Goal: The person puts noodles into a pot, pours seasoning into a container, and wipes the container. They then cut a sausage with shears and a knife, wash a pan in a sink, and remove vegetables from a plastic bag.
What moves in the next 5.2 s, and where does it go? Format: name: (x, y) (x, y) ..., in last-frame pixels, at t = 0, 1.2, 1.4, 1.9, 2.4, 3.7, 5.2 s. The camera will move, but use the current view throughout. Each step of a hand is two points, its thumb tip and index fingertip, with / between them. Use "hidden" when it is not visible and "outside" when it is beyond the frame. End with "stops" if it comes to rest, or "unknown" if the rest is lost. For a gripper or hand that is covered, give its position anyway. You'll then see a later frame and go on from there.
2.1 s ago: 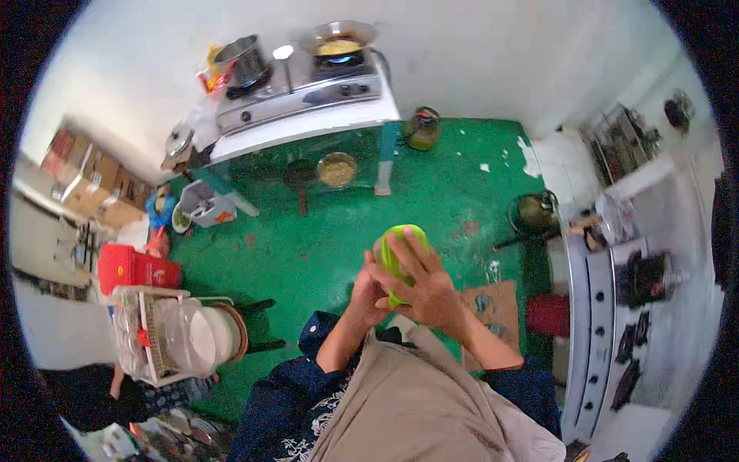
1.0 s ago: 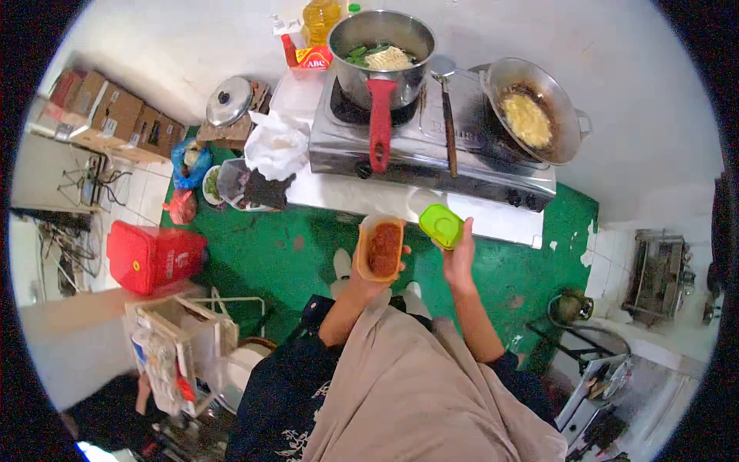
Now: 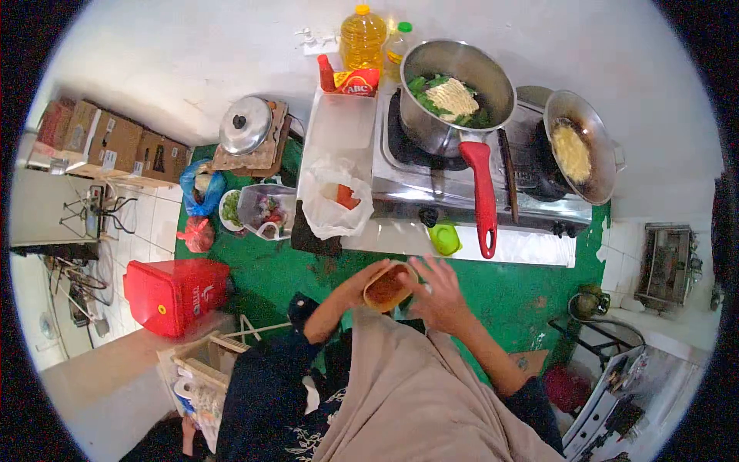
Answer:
small tub of chili paste: (389, 288) (344, 232) (335, 192) (339, 176) stops
white plastic bag: (337, 201) (264, 168) (217, 171) (197, 186) (218, 192) (248, 242) (257, 229)
left hand: (385, 262)/(400, 270) (226, 127)/(226, 128) (187, 135)/(190, 140) (188, 163)/(194, 170) (202, 185)/(215, 190) (277, 221)/(292, 219) (285, 200)/(276, 182)
right hand: (417, 300)/(407, 273) (337, 248)/(362, 226) (325, 204)/(353, 193) (242, 186)/(242, 179) (227, 205)/(231, 199) (292, 250)/(298, 242) (367, 199)/(353, 187)

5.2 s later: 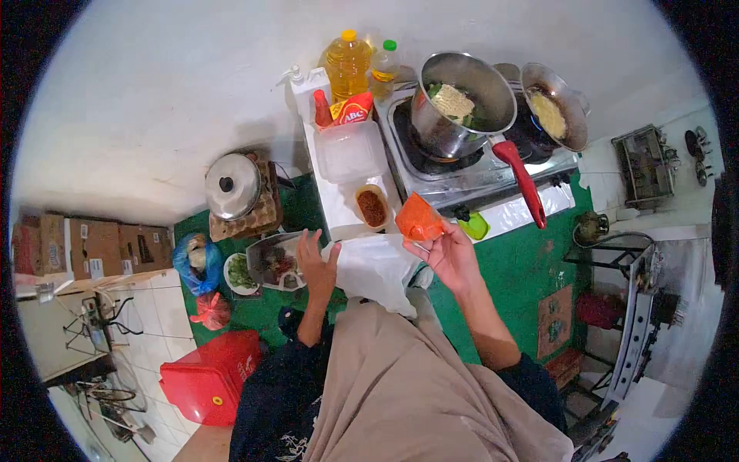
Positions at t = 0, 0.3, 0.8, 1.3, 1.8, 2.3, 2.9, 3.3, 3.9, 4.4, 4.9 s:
clear pouch of orange sauce: (418, 218) (393, 228) (372, 240) (378, 244) (374, 256) (367, 273) (360, 281) (351, 280) (337, 279) (343, 284) (344, 288)
left hand: (335, 246)/(318, 232) (375, 241)/(379, 213) (381, 241)/(373, 228) (372, 232)/(371, 224) (371, 241)/(372, 239) (361, 256)/(363, 247) (357, 265)/(355, 254) (350, 269)/(347, 252) (341, 262)/(332, 248) (342, 269)/(335, 255) (346, 270)/(338, 258)
right hand: (446, 218)/(424, 212) (413, 215)/(395, 221) (388, 226)/(390, 217) (386, 211)/(387, 211) (381, 243)/(386, 239) (371, 267)/(373, 255) (365, 273)/(364, 265) (352, 276)/(348, 263) (347, 269)/(346, 258) (345, 278)/(345, 266) (350, 281)/(346, 266)

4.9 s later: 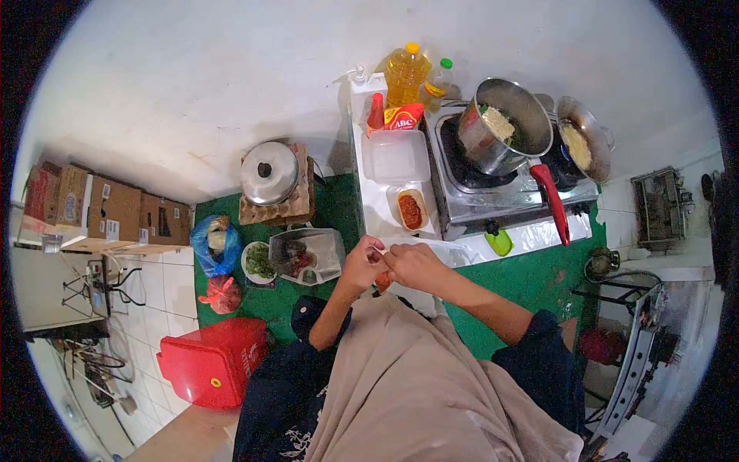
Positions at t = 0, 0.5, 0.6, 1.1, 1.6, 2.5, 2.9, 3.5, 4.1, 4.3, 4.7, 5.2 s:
clear pouch of orange sauce: (383, 278) (383, 272) (379, 271) (383, 267) (381, 224) (394, 203) (391, 197) (384, 196) (375, 214) (382, 218) (395, 206) (402, 203)
left hand: (387, 263)/(381, 250) (381, 256)/(377, 243) (379, 255)/(374, 242) (376, 254)/(372, 239) (386, 243)/(375, 235) (393, 187)/(389, 185) (376, 181)/(375, 185) (375, 183)/(373, 184) (376, 202)/(377, 208) (388, 201)/(388, 207) (396, 191)/(399, 194) (402, 190)/(404, 184)
right hand: (392, 273)/(390, 258) (392, 255)/(388, 255) (390, 257)/(387, 257) (381, 255)/(385, 251) (388, 225)/(389, 230) (404, 167)/(403, 162) (402, 195)/(406, 193) (395, 190)/(395, 191) (412, 227)/(425, 198) (403, 224)/(425, 189) (406, 220)/(437, 194) (410, 199)/(414, 197)

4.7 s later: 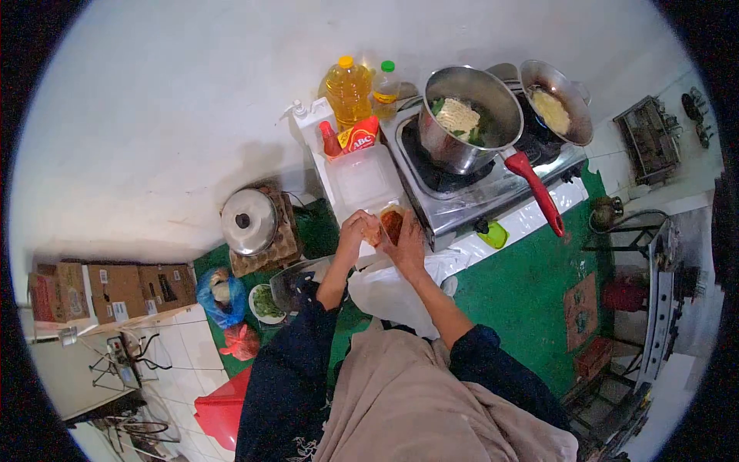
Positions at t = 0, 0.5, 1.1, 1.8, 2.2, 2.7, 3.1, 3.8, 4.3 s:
green plastic lid: (493, 234) (493, 234) (493, 234) (493, 234) (493, 234) (493, 234) (487, 239) (395, 287) (360, 189)
white plastic bag: (390, 293) (390, 293) (390, 293) (390, 293) (401, 291) (391, 291) (329, 298) (298, 316) (282, 333)
left hand: (368, 220)/(372, 224) (373, 219)/(374, 212) (370, 251)/(367, 227) (374, 257)/(369, 234) (373, 267)/(362, 244) (375, 305)/(374, 288) (327, 324)/(314, 315) (305, 335)/(296, 328) (292, 349)/(284, 344)
right hand: (388, 245)/(412, 211) (384, 227)/(388, 223) (387, 236)/(396, 217) (388, 230)/(394, 223) (429, 273)/(440, 257) (486, 259)/(497, 245) (485, 254)/(500, 231) (405, 307)/(405, 274) (374, 199)/(361, 169)

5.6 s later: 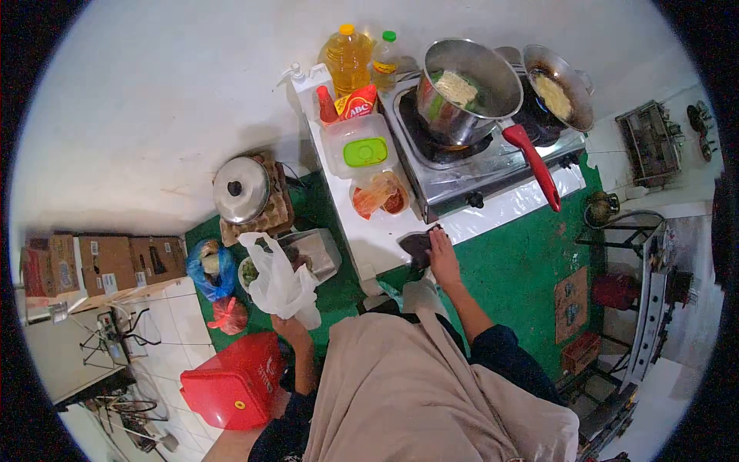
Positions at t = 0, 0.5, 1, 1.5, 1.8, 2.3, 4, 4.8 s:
white plastic bag: (279, 282) (272, 287) (272, 285) (278, 281) (327, 261) (474, 286) hidden hidden
dark wiping cloth: (418, 248) (368, 261) (375, 250) (379, 240) (386, 242) (386, 242) hidden hidden
left hand: (285, 304)/(278, 298) (279, 311)/(273, 304) (278, 305)/(273, 298) (285, 301)/(279, 293) (327, 296)/(322, 279) (516, 290)/(522, 284) (628, 360)/(624, 363) (610, 356)/(606, 355)
right hand: (429, 251)/(433, 232) (364, 256)/(356, 245) (382, 260)/(386, 234) (377, 269)/(373, 247) (368, 316)/(368, 249) (526, 323)/(532, 307) (625, 374)/(621, 374) (602, 373)/(599, 374)

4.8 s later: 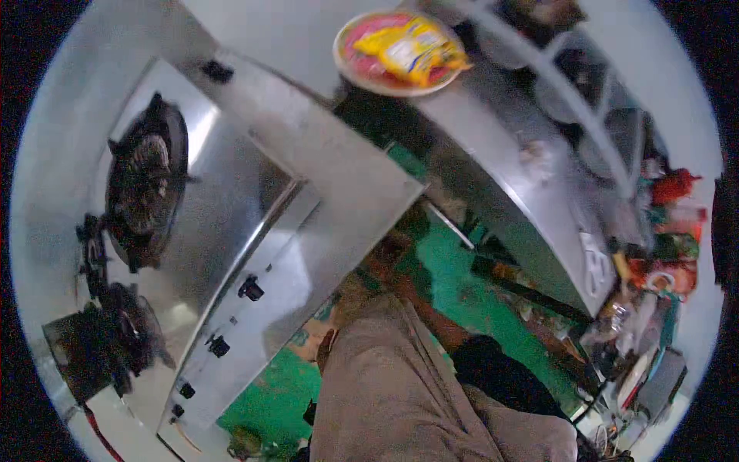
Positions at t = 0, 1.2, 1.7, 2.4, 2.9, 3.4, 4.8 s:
small silver seasoning sachet: hidden hidden hidden hidden (650, 358) (650, 358) (608, 411)
left hand: (335, 337)/(339, 329) (477, 319)/(481, 300) (498, 313)/(491, 294) (518, 424)/(517, 426) (581, 424)/(578, 419) (600, 422)/(598, 419) (636, 414)/(635, 412)
right hand: (383, 277)/(387, 279) (612, 271)/(611, 264) (599, 277)/(597, 268) (579, 413)/(583, 398) (643, 418)/(649, 408) (602, 450)/(604, 444) (633, 397)/(638, 393)

